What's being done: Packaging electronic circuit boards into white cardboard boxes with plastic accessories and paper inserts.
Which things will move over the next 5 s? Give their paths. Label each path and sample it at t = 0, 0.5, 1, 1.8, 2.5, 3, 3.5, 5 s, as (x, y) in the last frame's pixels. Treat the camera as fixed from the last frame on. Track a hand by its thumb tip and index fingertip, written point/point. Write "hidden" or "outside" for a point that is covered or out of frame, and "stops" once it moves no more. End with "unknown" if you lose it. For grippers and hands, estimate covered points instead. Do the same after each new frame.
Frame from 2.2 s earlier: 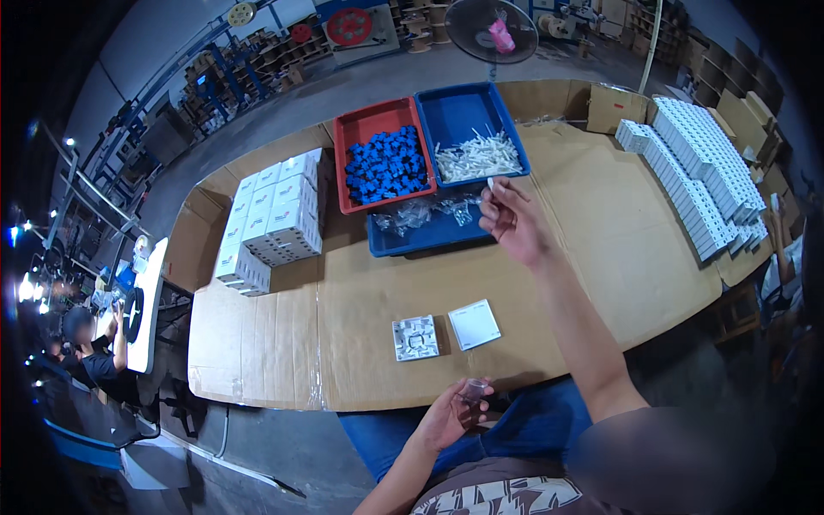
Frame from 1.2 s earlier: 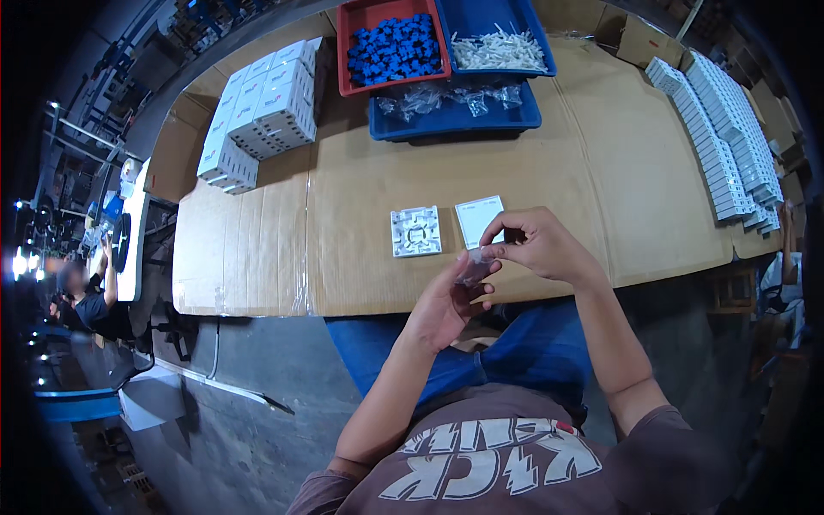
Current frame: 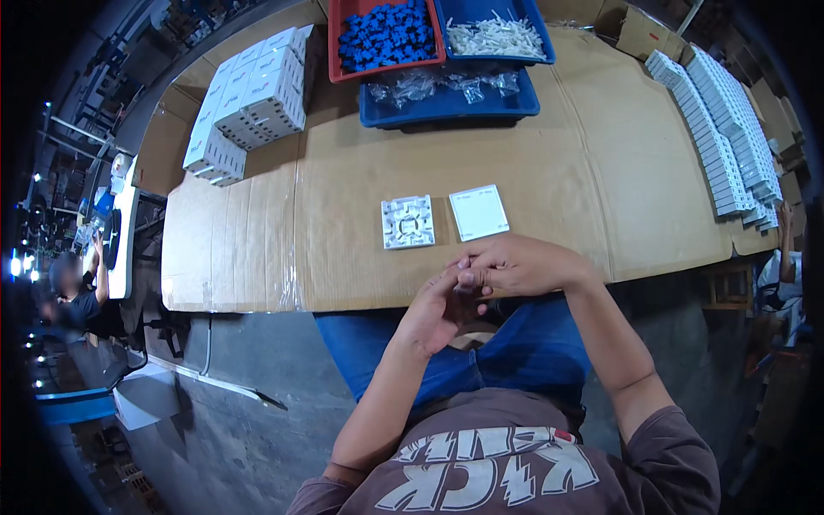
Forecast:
small clear zip bag: (467, 285) (468, 277) (466, 266) (452, 252) (451, 251) (457, 271) (458, 268) (458, 281)
thin white plastic piece: hidden hidden hidden outside (484, 208) hidden hidden hidden
left hand: (455, 261)/(475, 257) (448, 261)/(480, 261) (450, 252)/(483, 254) (433, 238)/(469, 239) (430, 240)/(463, 234) (434, 255)/(463, 253) (436, 253)/(464, 250) (440, 264)/(471, 266)
right hand: (469, 277)/(462, 277) (499, 91)/(494, 93) (486, 33)/(484, 34) outside/(499, 1) (488, 206)/(485, 201) (470, 255)/(461, 247) (459, 251)/(448, 262) (479, 150)/(469, 159)

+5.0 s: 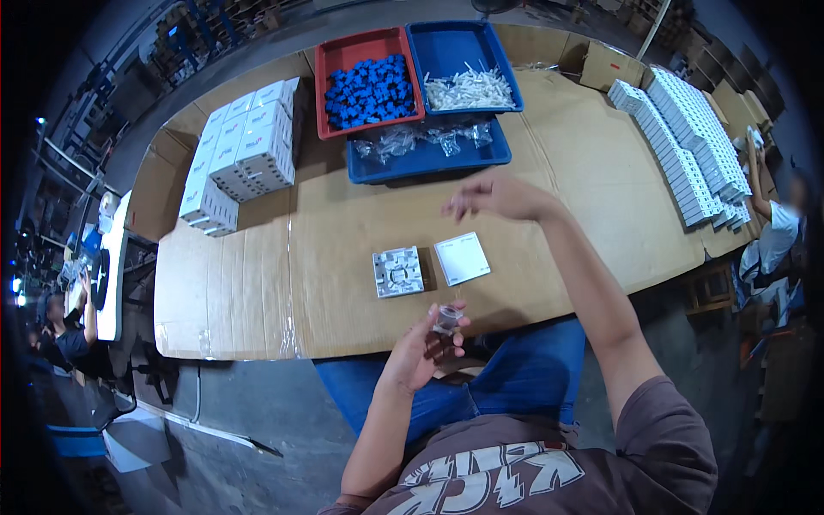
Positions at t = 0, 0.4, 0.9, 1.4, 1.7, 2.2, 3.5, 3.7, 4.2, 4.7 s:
white plastic wall plug: hidden hidden hidden (540, 58) (514, 116) (457, 298) (446, 315) (448, 316) (445, 314) hidden
right hand: (459, 201)/(450, 209) (491, 94)/(487, 91) (484, 86)/(476, 79) (552, 63)/(540, 46) (528, 121)/(518, 108) (462, 297)/(461, 288) (452, 312)/(449, 305) (454, 312)/(450, 305) (457, 309)/(452, 305) (455, 321)/(448, 323)

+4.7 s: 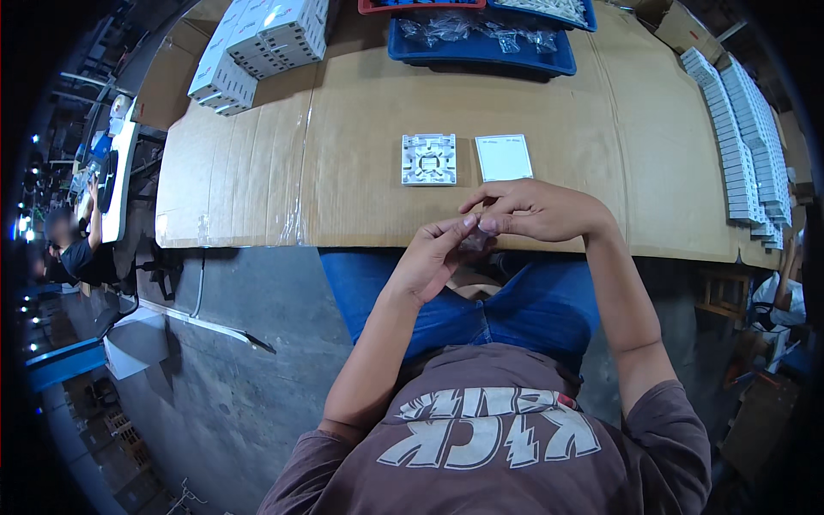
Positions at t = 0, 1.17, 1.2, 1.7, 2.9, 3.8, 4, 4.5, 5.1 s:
small clear zip bag: (475, 238) (464, 237) (463, 236) (455, 234) (468, 201) (467, 197) (465, 195) (466, 202) (469, 211)
thin clear plastic sleeve: hidden hidden hidden (618, 6) hidden (480, 176) (485, 174) (475, 193) hidden
left hand: (464, 216)/(485, 222) (449, 215)/(475, 220) (448, 217)/(474, 222) (440, 216)/(469, 220) (445, 186)/(470, 187) (451, 198)/(479, 186) (458, 202)/(476, 184) (477, 208)/(485, 191) (470, 202)/(482, 202)
right hand: (486, 227)/(476, 230) (581, 28)/(581, 24) (579, 28)/(580, 25) (618, 22)/(610, 17) (485, 187)/(482, 179) (494, 177)/(491, 168) (499, 173)/(499, 166) (486, 192)/(485, 185) (489, 204)/(490, 197)

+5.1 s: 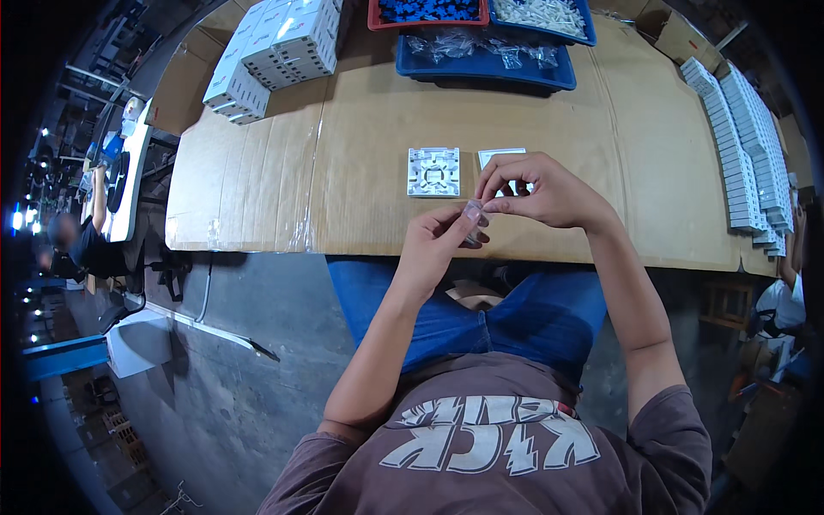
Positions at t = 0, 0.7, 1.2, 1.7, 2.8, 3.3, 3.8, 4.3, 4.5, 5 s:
small clear zip bag: (472, 220) (473, 226) (468, 217) (453, 213) (468, 209) (480, 217) (480, 216) (481, 222) (482, 227) (482, 229)
left hand: (473, 211)/(485, 212) (471, 206)/(480, 197) (470, 210)/(468, 210) (459, 210)/(459, 201) (463, 204)/(461, 196) (471, 214)/(470, 208) stops
right hand: (491, 213)/(492, 207) (487, 219)/(484, 206) (485, 222)/(483, 214) (474, 218)/(469, 214) (494, 193)/(488, 181) (494, 206)/(492, 204) (494, 209)/(490, 208) (489, 214)/(490, 216) stops

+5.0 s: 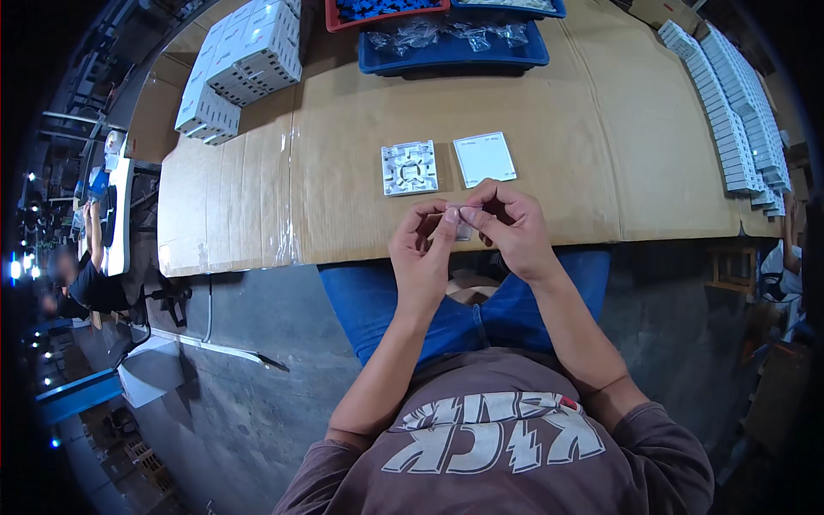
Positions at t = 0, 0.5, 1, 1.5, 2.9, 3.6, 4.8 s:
small clear zip bag: (461, 223) (465, 219) (467, 211) (458, 207) (449, 205) (436, 220) (406, 168)
left hand: (445, 212)/(449, 204) (433, 212)/(443, 205) (453, 221)/(450, 202) (453, 219)/(450, 201) (440, 222)/(433, 188) (432, 232)/(432, 217) (399, 169)/(400, 158)
right hand: (466, 212)/(467, 210) (483, 218)/(474, 206) (465, 226)/(462, 197) (467, 215)/(469, 185) (462, 219)/(460, 192) (449, 227)/(440, 204) (425, 180)/(427, 172)

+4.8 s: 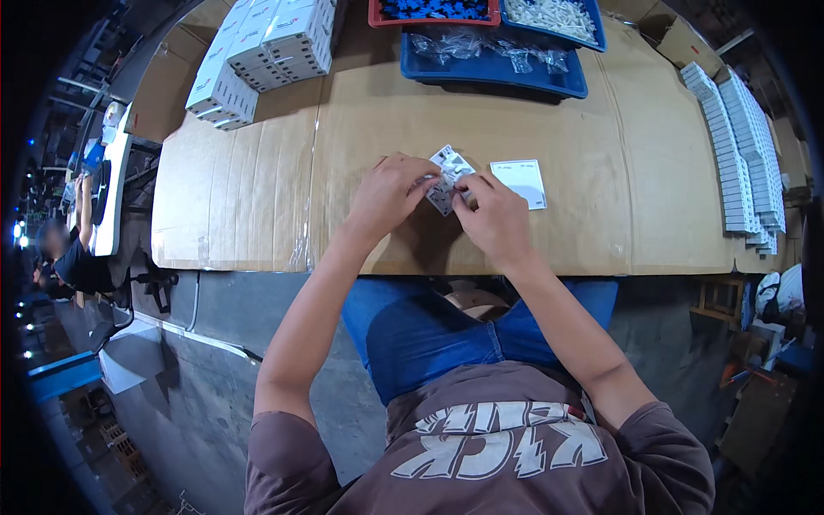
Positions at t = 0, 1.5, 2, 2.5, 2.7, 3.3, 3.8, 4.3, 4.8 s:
small clear zip bag: (443, 184) (454, 188) stops
blue plastic connector: hidden hidden hidden outside outside outside (492, 88) (454, 156) (447, 155)
left hand: (432, 184)/(435, 172) (461, 207)/(441, 165) (470, 207)/(436, 153) (473, 202)/(439, 153) (473, 205)/(438, 158) (463, 208)/(438, 160) (466, 199)/(434, 149) stops
right hand: (459, 199)/(462, 190) (480, 178)/(479, 171) outside outside outside outside (499, 91)/(491, 77) (456, 169)/(448, 140) (452, 168)/(445, 146)

